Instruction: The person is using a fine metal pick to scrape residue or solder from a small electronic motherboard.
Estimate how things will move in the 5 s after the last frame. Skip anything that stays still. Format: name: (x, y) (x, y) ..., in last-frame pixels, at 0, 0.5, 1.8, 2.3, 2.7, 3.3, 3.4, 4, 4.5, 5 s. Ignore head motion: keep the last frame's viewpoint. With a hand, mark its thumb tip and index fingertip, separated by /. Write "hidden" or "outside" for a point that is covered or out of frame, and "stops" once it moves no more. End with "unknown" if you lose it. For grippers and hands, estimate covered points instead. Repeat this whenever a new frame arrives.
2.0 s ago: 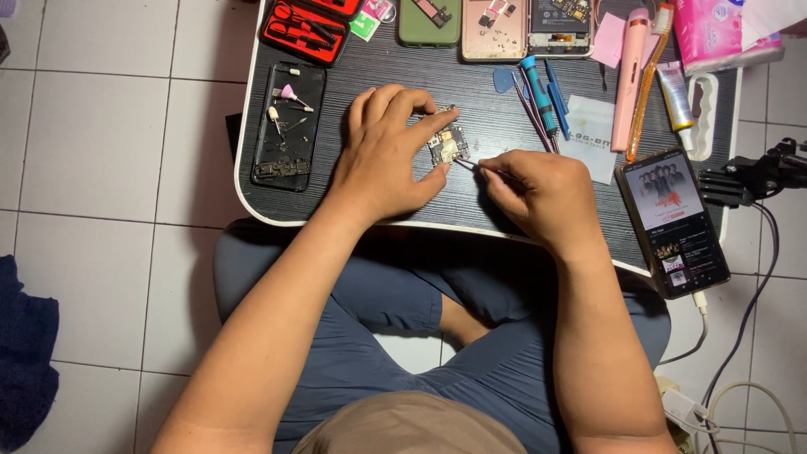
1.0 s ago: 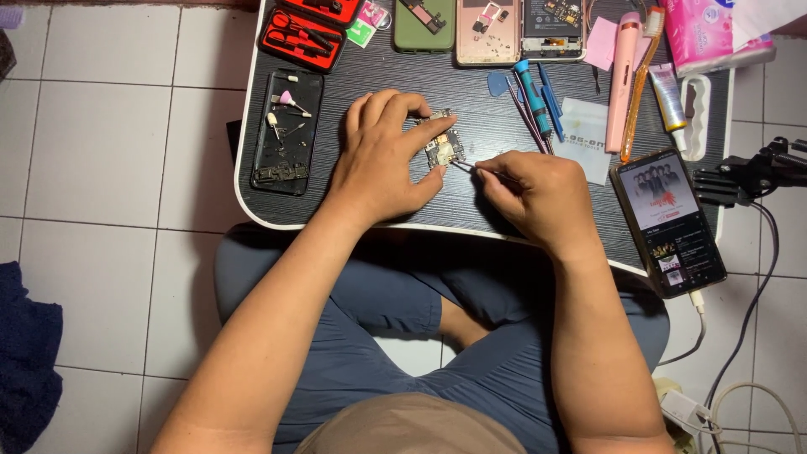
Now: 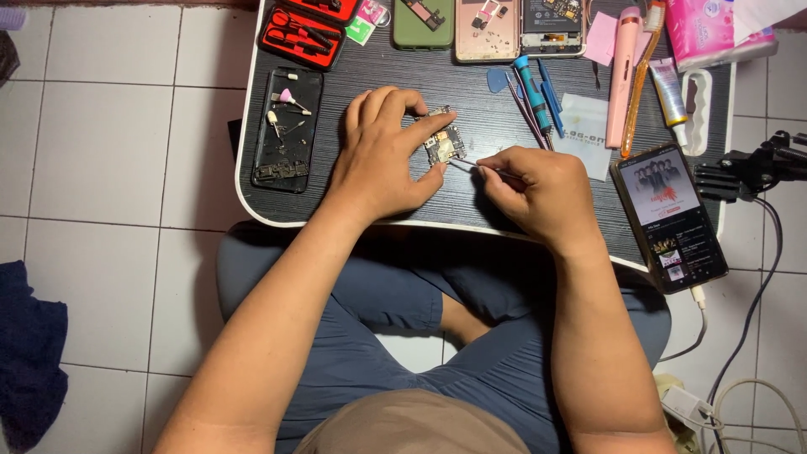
right hand: (482, 174)/(484, 168) (483, 178)/(486, 167) (483, 172)/(484, 161) (484, 172)/(480, 158) (483, 169)/(476, 153) (485, 168)/(478, 160) (486, 169)/(478, 159) (488, 168)/(482, 158) (492, 170)/(491, 161) (488, 173)/(487, 166)

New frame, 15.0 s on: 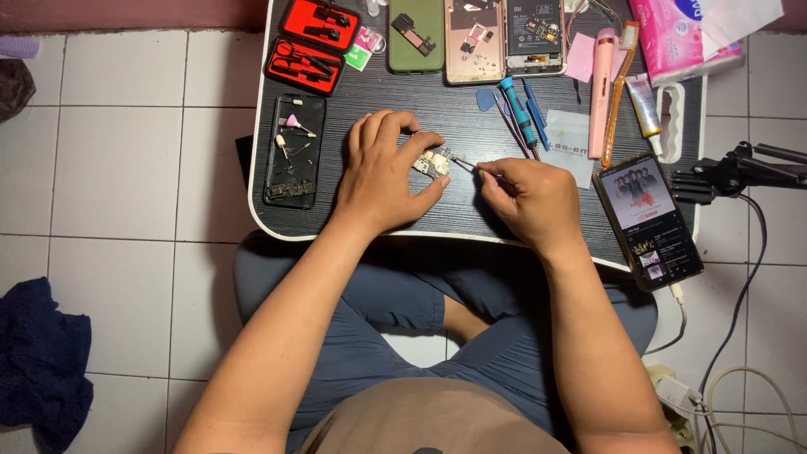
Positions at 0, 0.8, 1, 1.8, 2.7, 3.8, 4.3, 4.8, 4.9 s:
left hand: (443, 179)/(437, 143) (446, 178)/(438, 144) (446, 179)/(438, 146) (446, 178)/(440, 147) (444, 177)/(439, 145) (442, 177)/(445, 124) stops

